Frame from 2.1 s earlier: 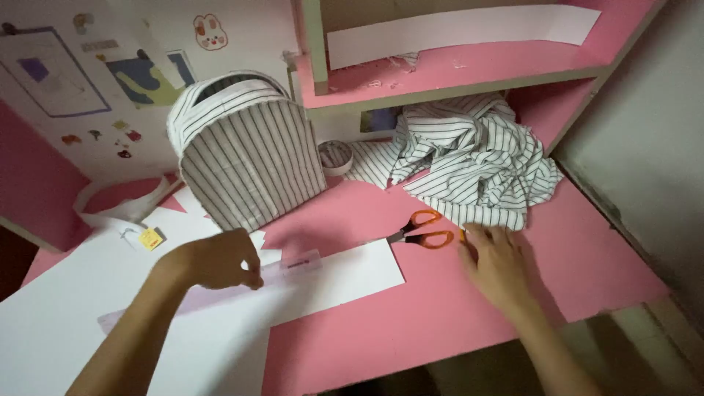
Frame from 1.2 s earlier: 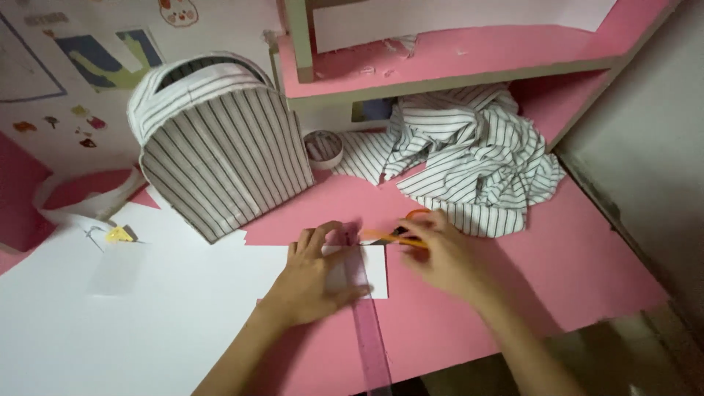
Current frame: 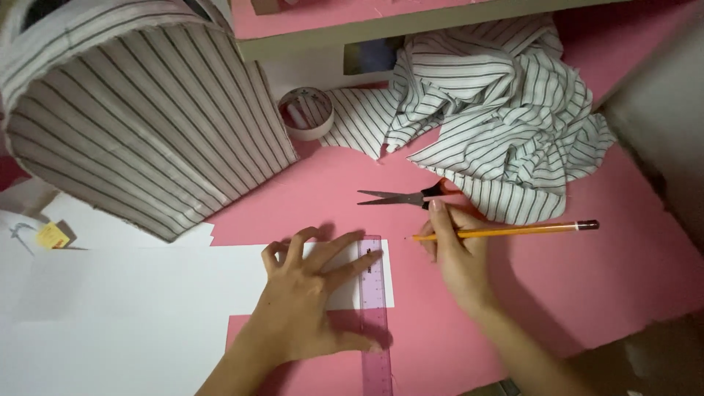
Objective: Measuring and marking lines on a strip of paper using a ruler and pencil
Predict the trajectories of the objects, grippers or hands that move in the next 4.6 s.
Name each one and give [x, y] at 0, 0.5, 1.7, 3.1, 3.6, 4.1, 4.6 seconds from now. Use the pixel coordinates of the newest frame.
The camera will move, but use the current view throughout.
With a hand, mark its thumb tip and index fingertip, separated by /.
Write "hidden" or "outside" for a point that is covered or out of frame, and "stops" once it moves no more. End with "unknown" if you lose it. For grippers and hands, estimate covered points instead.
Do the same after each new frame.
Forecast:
orange pencil: [504, 231] [491, 243] [487, 248] [484, 254] [483, 243] [478, 242] [476, 242]
right hand: [437, 203]/[430, 240] [428, 207]/[418, 225] [405, 222]/[422, 250] [402, 225]/[393, 244] [392, 230]/[406, 259] [389, 233]/[404, 259] [388, 234]/[402, 260]

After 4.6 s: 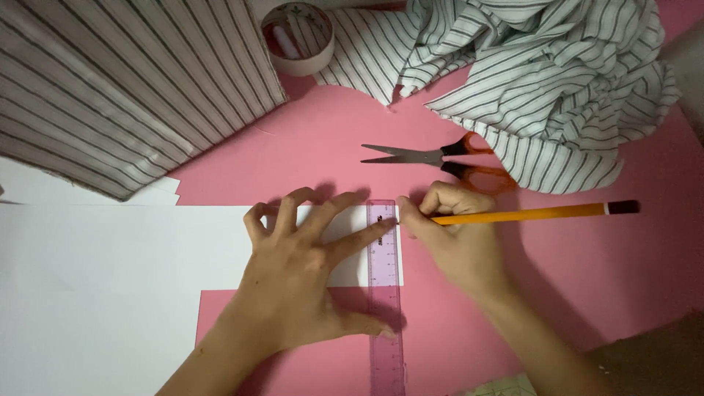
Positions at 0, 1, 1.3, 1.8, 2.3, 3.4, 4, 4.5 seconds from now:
orange pencil: [518, 216] [526, 225] [519, 219] [517, 218] [525, 220] [519, 235] [517, 234] [551, 217]
right hand: [402, 200]/[418, 234] [404, 214]/[436, 242] [403, 219]/[439, 241] [402, 219]/[437, 241] [405, 221]/[441, 243] [404, 243]/[442, 256] [402, 239]/[440, 258] [430, 206]/[458, 236]

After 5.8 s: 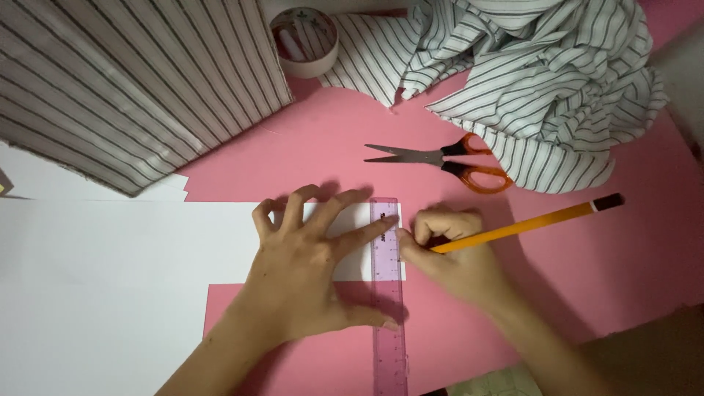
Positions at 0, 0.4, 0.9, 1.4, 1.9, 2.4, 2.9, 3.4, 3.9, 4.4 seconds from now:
transparent purple ruler: [387, 300] [386, 302] [339, 301] [281, 315] [272, 302] [272, 298] [274, 278] [278, 268] stops
orange pencil: [513, 229] [537, 237] [441, 303] [496, 281] [387, 203] [384, 190] [393, 182] [386, 178] stops
white paper strip: [202, 243] [202, 243] [166, 244] [231, 257] [217, 260] stops
left hand: [400, 328]/[393, 221] [397, 328]/[393, 219] [349, 297]/[334, 197] [290, 334]/[283, 217] [283, 335]/[271, 220] [284, 338]/[267, 221] [284, 329]/[274, 222] [282, 311]/[275, 223] stops
right hand: [398, 236]/[435, 254] [411, 216]/[428, 249] [373, 265]/[369, 228] [423, 248]/[408, 209] [302, 149]/[298, 180] [284, 170]/[307, 183] [290, 169]/[313, 187] [289, 178]/[316, 200] [297, 185]/[329, 204] [299, 189]/[329, 205]

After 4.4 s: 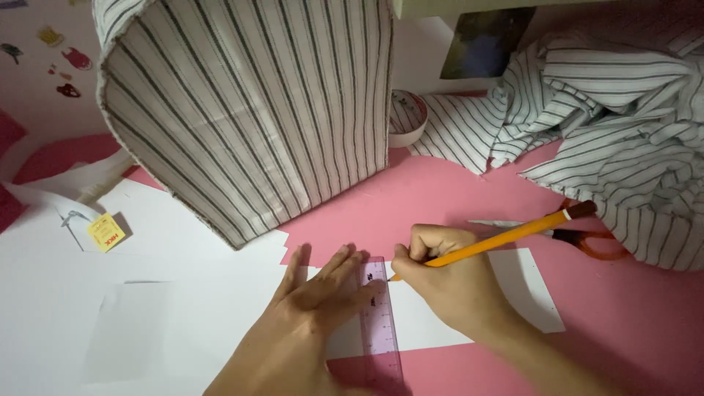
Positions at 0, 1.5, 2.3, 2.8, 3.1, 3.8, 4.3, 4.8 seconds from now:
transparent purple ruler: [381, 340] [381, 344] [380, 345] [380, 346] [379, 348] [369, 366] outside outside
orange pencil: [493, 243] [495, 257] [495, 255] [483, 262] [480, 261] [502, 252] outside outside
white paper strip: [341, 321] [341, 321] [341, 321] [341, 321] [341, 321] [341, 321] [467, 372] [477, 351]
left hand: outside/[381, 287] outside/[378, 289] outside/[374, 286] outside/[377, 292] outside/[381, 288] outside/[376, 289] outside/[433, 326] outside/[432, 335]
right hand: [398, 252]/[436, 271] [402, 273]/[439, 287] [400, 273]/[437, 287] [395, 287]/[439, 297] [392, 286]/[436, 300] [394, 251]/[430, 284] [566, 304]/[554, 332] [641, 263]/[604, 300]

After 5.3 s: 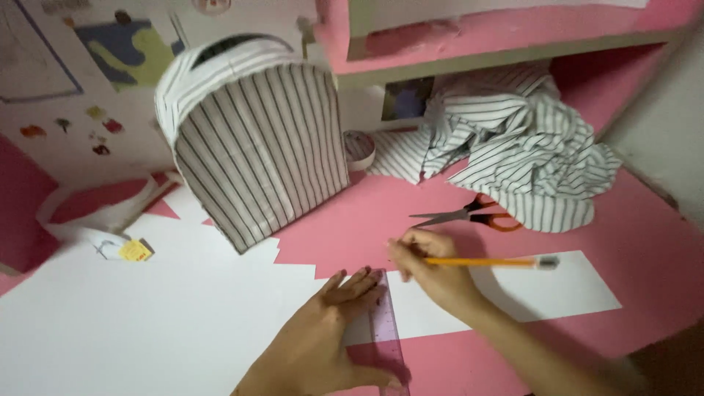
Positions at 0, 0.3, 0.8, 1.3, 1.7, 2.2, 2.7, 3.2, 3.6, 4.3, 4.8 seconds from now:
transparent purple ruler: [386, 341] [385, 336] [384, 328] [382, 327] [383, 334] [381, 334] [383, 335] [382, 337] [382, 337] [384, 346] [384, 350]
orange pencil: [475, 262] [473, 261] [466, 247] [463, 247] [462, 247] [460, 246] [464, 256] [461, 259] [461, 258] [475, 268] [467, 282]
right hand: [389, 246]/[400, 269] [388, 252]/[407, 261] [390, 254]/[415, 273] [391, 262]/[418, 276] [388, 264]/[415, 278] [386, 264]/[413, 279] [390, 283]/[422, 289] [390, 282]/[419, 288] [392, 284]/[420, 288] [388, 291]/[420, 308] [390, 297]/[424, 309]

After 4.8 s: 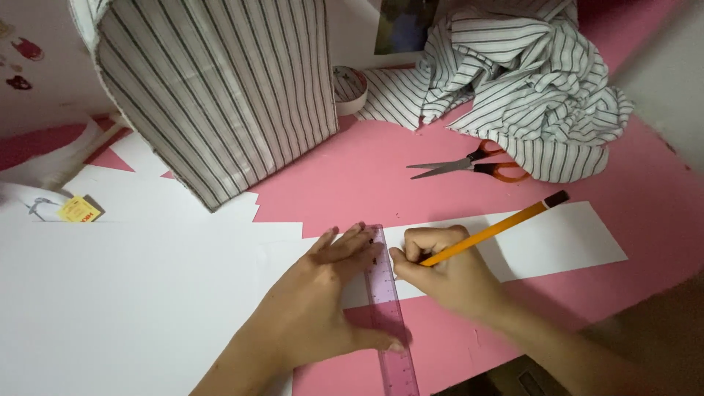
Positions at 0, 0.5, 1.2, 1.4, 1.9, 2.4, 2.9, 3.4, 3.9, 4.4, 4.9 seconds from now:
transparent purple ruler: [387, 312] [387, 311] [379, 314] [383, 317] [396, 315] [391, 304] [384, 290] [385, 286] [383, 288] stops
orange pencil: [482, 236] [482, 237] [533, 221] [599, 211] [591, 199] [475, 200] [470, 192] [475, 183] [464, 185] [461, 186] [488, 192]
white paper strip: [418, 262] [418, 262] [470, 253] [531, 241] [535, 239] [524, 236] stops
left hand: [399, 354]/[383, 245] [399, 356]/[382, 244] [392, 362]/[376, 247] [395, 360]/[384, 251] [408, 350]/[389, 241] [403, 339]/[384, 233] [402, 331]/[378, 230] [404, 325]/[379, 226] [399, 329]/[377, 228] stops
right hand: [392, 255]/[432, 268] [397, 257]/[432, 267] [438, 236]/[463, 258] [493, 217]/[521, 239] [487, 207]/[516, 232] [388, 190]/[410, 215] [384, 194]/[410, 215] [388, 194]/[419, 216] [384, 208]/[417, 221] [381, 209]/[412, 223] [392, 202]/[422, 223]

